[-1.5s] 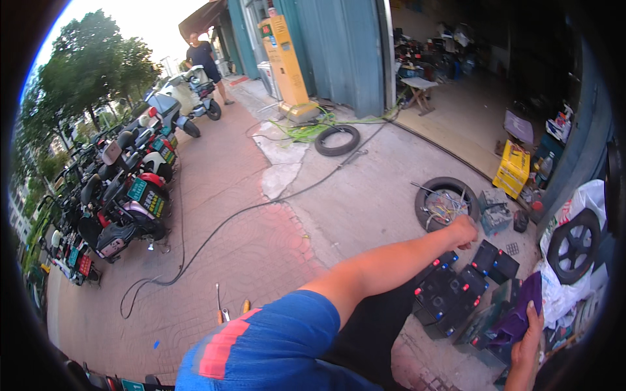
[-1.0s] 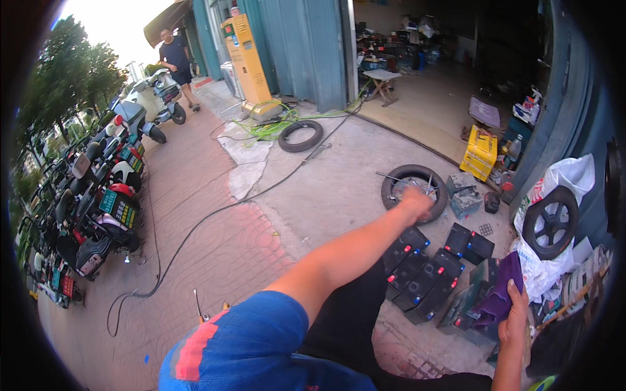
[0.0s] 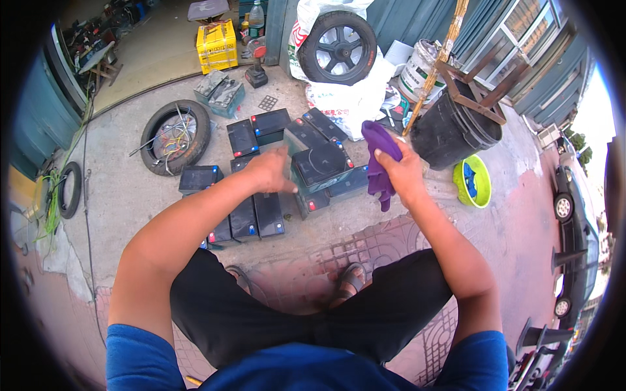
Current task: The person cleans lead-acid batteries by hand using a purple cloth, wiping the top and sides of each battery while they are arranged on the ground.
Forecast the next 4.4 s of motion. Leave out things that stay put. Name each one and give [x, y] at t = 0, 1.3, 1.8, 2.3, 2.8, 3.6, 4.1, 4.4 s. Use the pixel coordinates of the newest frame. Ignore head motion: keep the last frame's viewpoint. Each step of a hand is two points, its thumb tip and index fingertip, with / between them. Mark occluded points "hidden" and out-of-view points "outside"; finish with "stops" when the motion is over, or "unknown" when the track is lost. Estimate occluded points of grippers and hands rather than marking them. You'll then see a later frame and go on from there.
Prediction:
purple cloth: [379, 156] [307, 157] [318, 157] [339, 141] [343, 145] [335, 141] [342, 144] [349, 158]
black-topped green battery: [321, 166] [307, 176] [310, 172] [324, 162] stops
left hand: [294, 191]/[281, 147] [290, 192]/[290, 151] [302, 192]/[295, 146] [314, 190]/[304, 146] stops
right hand: [377, 153]/[382, 140] [312, 170]/[314, 156] [324, 172]/[326, 160] [341, 146]/[346, 139] [341, 147]/[346, 142] [335, 143]/[340, 136] [338, 144]/[344, 140] [347, 158]/[352, 153]

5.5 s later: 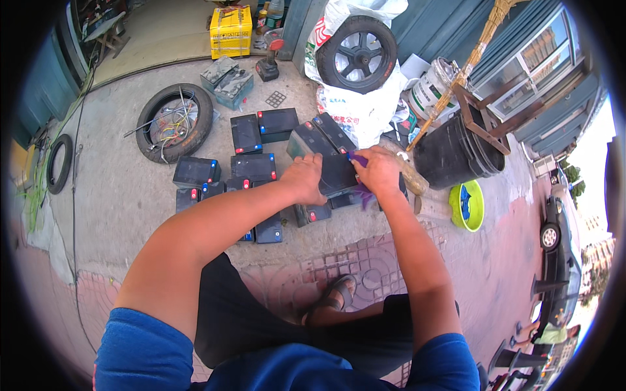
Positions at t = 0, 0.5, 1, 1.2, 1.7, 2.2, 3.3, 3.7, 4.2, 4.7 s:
purple cloth: [360, 164] [362, 175] [358, 176] [350, 176] [352, 186] [355, 195] [366, 194] [365, 190] [331, 205] [315, 209]
black-topped green battery: [337, 175] [337, 174] [335, 176] [328, 173] [326, 168] [338, 175] [339, 179] [342, 179] [341, 179] [334, 177]
left hand: [323, 200]/[316, 155] [322, 201]/[315, 155] [323, 201]/[315, 154] [315, 199]/[308, 151] [312, 195]/[310, 149] [323, 201]/[318, 154] [322, 203]/[318, 156] [331, 201]/[320, 155] [330, 181]/[319, 152] [324, 179]/[311, 149]
right hand: [355, 163]/[359, 156] [360, 180]/[361, 174] [357, 180]/[361, 178] [348, 180]/[353, 181] [347, 179]/[349, 177] [363, 166]/[368, 168] [355, 175]/[358, 171] [369, 183]/[376, 183] [357, 195]/[356, 198] [324, 200]/[330, 203]

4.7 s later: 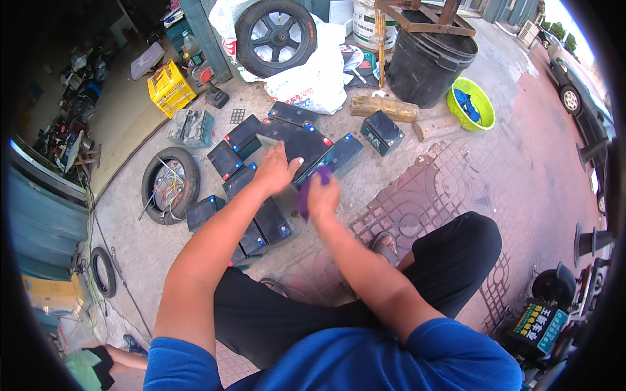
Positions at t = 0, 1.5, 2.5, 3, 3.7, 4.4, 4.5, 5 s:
purple cloth: [312, 190] [289, 170] [302, 189] [282, 171] [302, 184] [320, 187] [322, 179] [309, 165]
black-topped green battery: [309, 152] [306, 150] [307, 157] [297, 163] [303, 162] [328, 157] [332, 155] [332, 155]
left hand: [299, 160]/[277, 141] [282, 131]/[289, 143] [281, 180]/[281, 178] [271, 165]/[270, 157] [286, 176]/[283, 172] [312, 184]/[307, 174] [310, 172]/[307, 161] [311, 167]/[306, 157]
right hand: [313, 178]/[323, 177] [292, 178]/[291, 167] [298, 131]/[305, 121] [295, 135]/[300, 129] [296, 139]/[299, 125] [303, 157]/[342, 123] [307, 154]/[341, 127] [324, 163]/[353, 135]

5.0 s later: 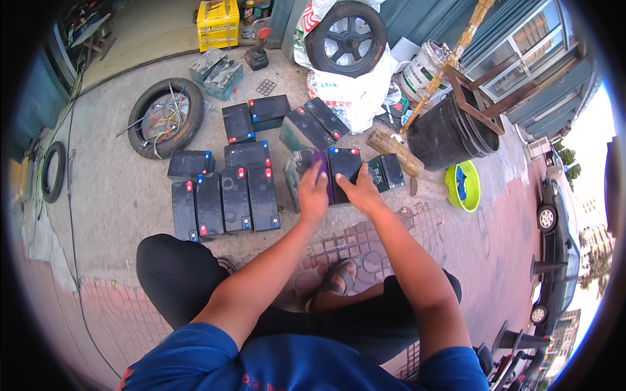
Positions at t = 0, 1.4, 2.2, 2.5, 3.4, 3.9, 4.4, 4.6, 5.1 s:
purple cloth: [321, 171] [319, 166] [315, 278] [300, 273] [299, 269] [305, 261] [298, 240] [305, 184] [412, 180]
black-topped green battery: [344, 173] [342, 170] [340, 165] [343, 170] [409, 163] [396, 161] [401, 164] stops
left hand: [323, 174]/[321, 163] [320, 158]/[318, 147] [324, 265]/[329, 257] [308, 262]/[311, 255] [301, 265]/[301, 254] [307, 261]/[307, 248] [297, 224]/[299, 213] [289, 154]/[300, 147] [238, 87]/[229, 91]
right hand: [336, 177]/[368, 165] [336, 172]/[364, 161] [325, 189]/[352, 164] [333, 196]/[355, 166] [396, 170]/[412, 163] [390, 172]/[410, 157] [379, 139]/[387, 122] [309, 210]/[311, 141] [419, 170]/[410, 146]

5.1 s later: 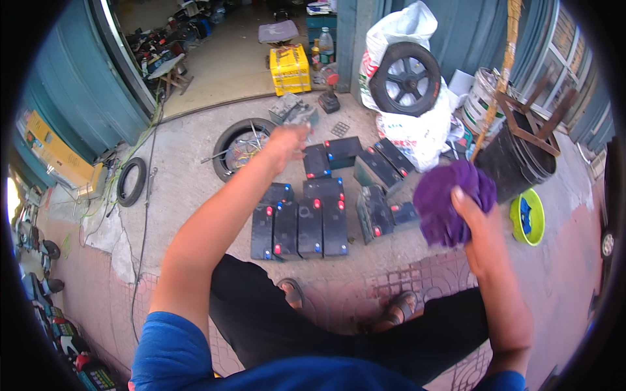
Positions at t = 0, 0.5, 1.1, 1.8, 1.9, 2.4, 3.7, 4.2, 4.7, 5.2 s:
purple cloth: [452, 202] [440, 229] [447, 215] [466, 223] [467, 222] [477, 235] [381, 243] [390, 231] [394, 235] [388, 218]
dusty teal battery: [302, 118] [302, 118] [302, 121] [325, 131] [344, 145] [394, 202] [391, 208] [393, 211] [396, 209] [401, 205]
left hand: [311, 129]/[303, 133] [298, 145]/[276, 135] [307, 138]/[281, 126] [317, 136]/[306, 142] [335, 147]/[324, 153] [392, 214]/[368, 194] [382, 216]/[368, 185] [387, 201]/[369, 186] [383, 192]/[371, 184] [385, 235]/[361, 200]
right hand: [454, 192]/[451, 173] [436, 229]/[444, 214] [442, 214]/[448, 217] [460, 229]/[469, 221] [460, 226]/[471, 213] [463, 237]/[473, 220] [389, 232]/[390, 231] [393, 225]/[400, 224] [394, 228]/[402, 226] [383, 229]/[396, 212]

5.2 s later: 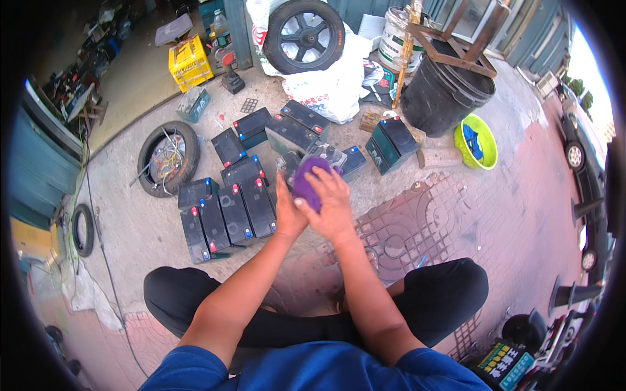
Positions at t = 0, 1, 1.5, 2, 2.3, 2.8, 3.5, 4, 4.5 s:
purple cloth: [309, 182] [335, 152] [300, 167] [305, 176] [299, 172] [304, 181] [302, 163] [314, 185] [325, 200]
dusty teal battery: [323, 164] [325, 172] [308, 172] [321, 170] stops
left hand: [317, 199]/[282, 170] [332, 197]/[299, 173] [329, 199]/[289, 172] [330, 196]/[295, 174] [331, 195]/[301, 178] [324, 192]/[296, 174] stops
right hand: [307, 196]/[316, 174] [330, 159]/[330, 150] [301, 166]/[305, 157] [305, 189]/[303, 173] [301, 177]/[298, 166] [307, 188]/[307, 182] [300, 166]/[304, 162] [316, 198]/[313, 191] [321, 204]/[317, 195]

